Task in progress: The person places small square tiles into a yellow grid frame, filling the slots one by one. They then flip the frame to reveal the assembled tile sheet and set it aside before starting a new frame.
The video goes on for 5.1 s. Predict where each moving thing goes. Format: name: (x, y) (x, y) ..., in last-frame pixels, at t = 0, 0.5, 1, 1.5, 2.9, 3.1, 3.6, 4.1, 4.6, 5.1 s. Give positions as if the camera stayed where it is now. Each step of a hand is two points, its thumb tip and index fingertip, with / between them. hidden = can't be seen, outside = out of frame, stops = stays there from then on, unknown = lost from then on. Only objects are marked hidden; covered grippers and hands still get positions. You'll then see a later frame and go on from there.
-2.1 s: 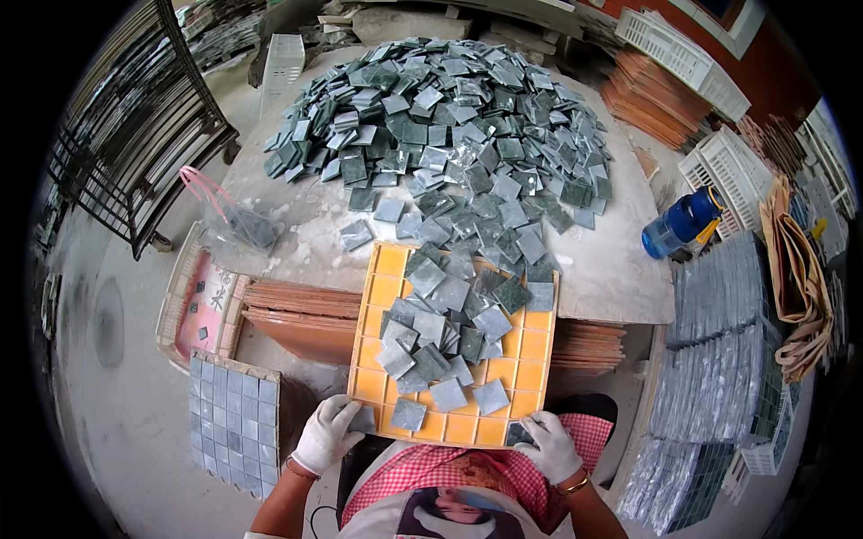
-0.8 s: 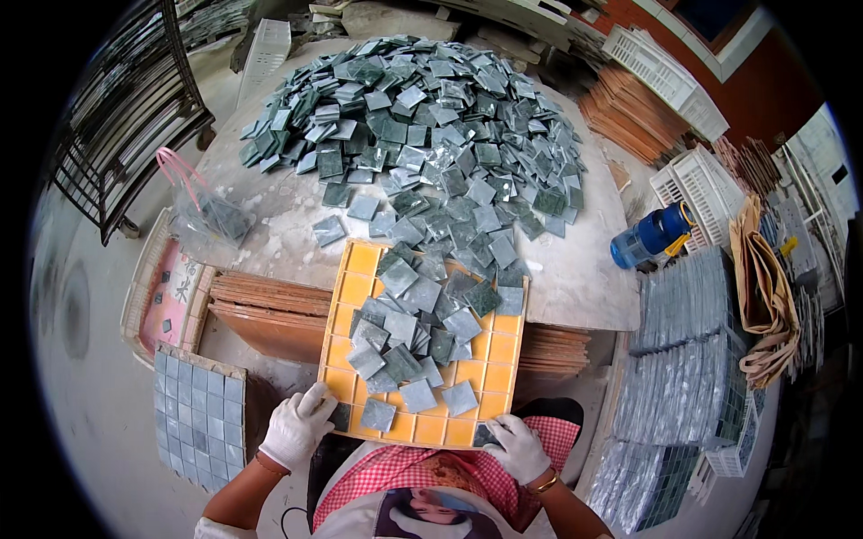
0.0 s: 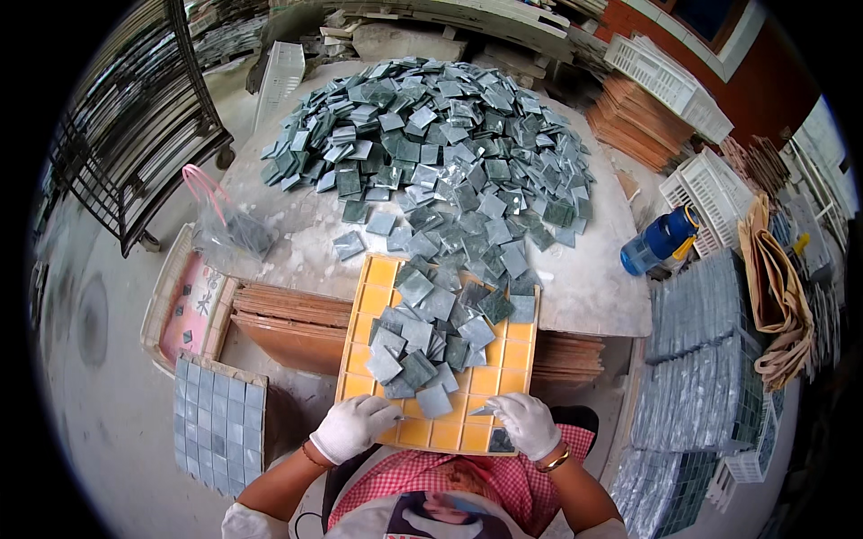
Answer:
grey-green square tile: (394, 418) (376, 427) (386, 429) hidden (382, 427) stops
grey-green marbled square tile: (484, 411) (475, 439) stops
grey square tile: (434, 400) (434, 400) (434, 400) (451, 396) (443, 437) stops
blue-grey square tile: (399, 387) (399, 387) (399, 387) (399, 390) (385, 405) (404, 429) (416, 435) stops
grey square tile: (445, 377) (445, 377) (445, 377) (445, 377) (445, 377) (445, 377) (464, 412) (451, 407) stops
left hand: (384, 427)/(398, 412) (370, 443)/(373, 413) (375, 443)/(382, 417) (395, 412)/(394, 381) (391, 428)/(378, 379) (405, 448)/(402, 405) (404, 455)/(410, 421) (405, 448)/(407, 420) (422, 398)/(417, 350) (435, 472)/(457, 444)
right hand: (491, 417)/(486, 401) (475, 455)/(476, 427) (478, 423)/(481, 399) (460, 413)/(463, 377) (445, 450)/(451, 420) (440, 404)/(461, 373) (464, 433)/(470, 406) (450, 428)/(453, 401) (478, 427)/(490, 397) (500, 410)/(502, 397)

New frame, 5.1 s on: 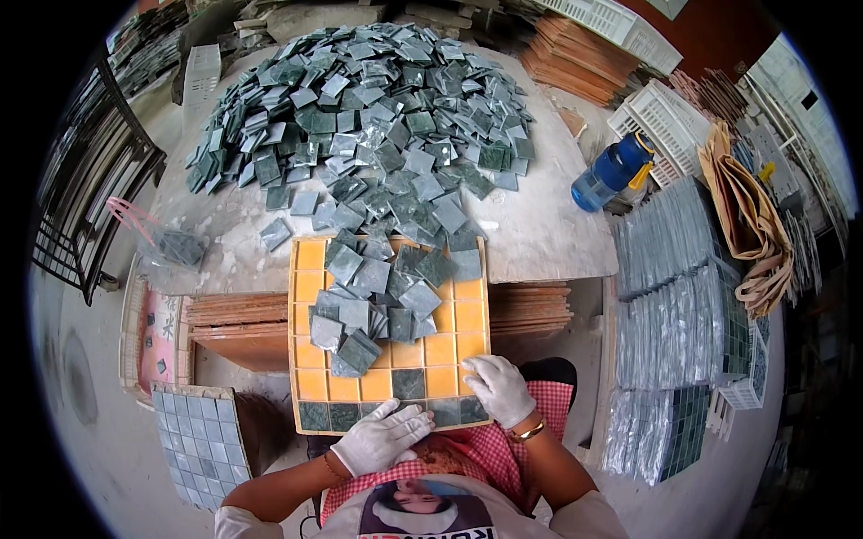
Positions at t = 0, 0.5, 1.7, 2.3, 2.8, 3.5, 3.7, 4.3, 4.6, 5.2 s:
grey-green marbled square tile: (445, 412) (445, 412) (418, 422) (409, 413) (447, 408) (442, 414) stops
light grey square tile: (326, 333) (326, 333) (326, 333) (326, 333) (326, 333) (326, 333) (326, 333) (326, 333) (331, 360) (339, 382)
dark green square tile: (401, 323) (401, 323) (401, 323) (401, 323) (401, 323) (401, 323) (401, 323) (401, 323) (401, 323) (438, 363)
left hand: (413, 453)/(429, 420) (387, 427)/(377, 384) (414, 419)/(421, 405) (401, 421)/(410, 400) (377, 417)/(376, 395) (328, 396)/(329, 379) (325, 391)/(325, 374) (331, 396)/(330, 379) (343, 392)/(327, 361) (360, 397)/(343, 360)
right hand: (467, 377)/(467, 362) (451, 423)/(453, 399) (424, 408)/(422, 388) (430, 406)/(425, 391) (452, 405)/(448, 392) (468, 390)/(474, 362) (433, 409)/(436, 368) (448, 430)/(451, 400) (439, 400)/(444, 366) (450, 378)/(445, 353)

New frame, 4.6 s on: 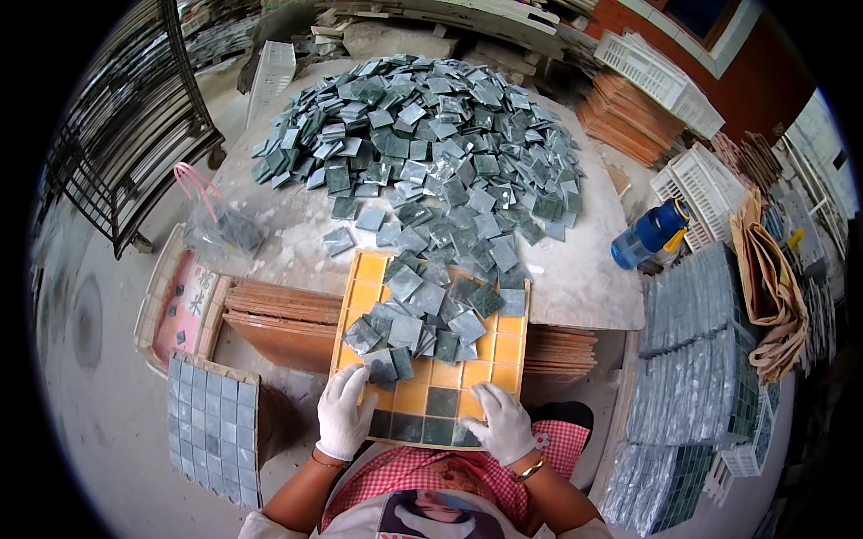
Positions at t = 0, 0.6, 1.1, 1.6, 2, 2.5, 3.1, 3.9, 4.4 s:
light grey square tile: (380, 365) (380, 389) (410, 407) stops
dark green square tile: (446, 346) (474, 385) (475, 403) (467, 405) (467, 405) (467, 405) hidden hidden hidden
dark grey-green square tile: (402, 362) (402, 362) (402, 362) (402, 362) (392, 352) (463, 379) (432, 423) hidden hidden
blue-grey square tile: hidden hidden (380, 370) (380, 370) (388, 372) (392, 378) (384, 385) (385, 387) (366, 385)
left hand: (375, 399)/(366, 368) (389, 407)/(382, 370) (407, 431)/(410, 394) (407, 419)/(411, 392) (384, 401)/(383, 380) (392, 399)/(377, 358) (432, 423)/(427, 391) (382, 401)/(376, 376) (364, 391)/(366, 363)
right hand: (462, 423)/(474, 391) (479, 403)/(478, 379) (474, 419)/(471, 401) (457, 409)/(457, 391) (414, 369)/(399, 338) (469, 401)/(471, 358) (443, 446)/(447, 398) (421, 385)/(425, 361) (408, 357)/(415, 317)

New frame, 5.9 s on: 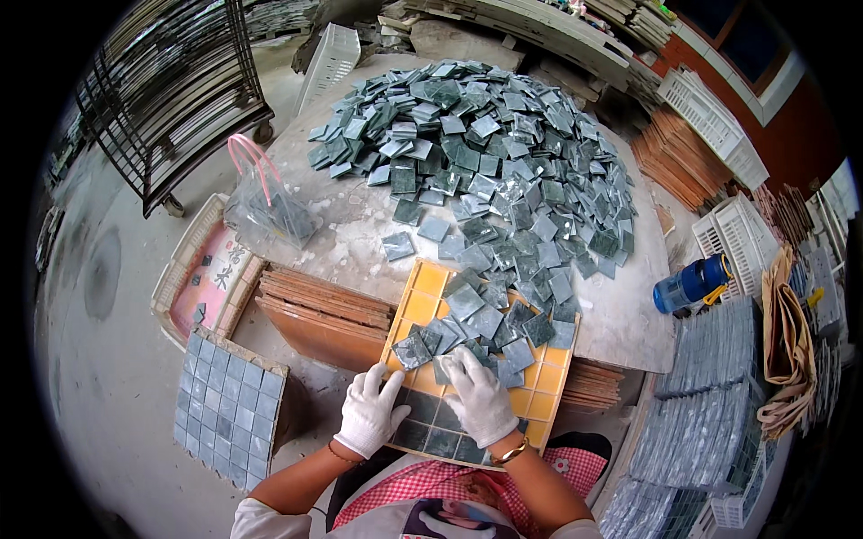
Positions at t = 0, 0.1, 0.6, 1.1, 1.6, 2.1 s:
green marbled square tile: (448, 367) (447, 369) (435, 391) (424, 393) (420, 409) (420, 409)
glossy mottled square tile: (411, 352) (411, 352) (406, 350) (401, 371) stops
left hand: (405, 409)/(398, 374) (402, 409)/(397, 374) (400, 371)/(399, 336) (387, 388)/(399, 360) (387, 386)/(401, 364) (397, 390)/(406, 365)
right hand: (447, 395)/(444, 367) (457, 387)/(452, 361) (436, 410)/(440, 385) (423, 411)/(429, 392) (425, 401)/(438, 393) (454, 382)/(453, 342)

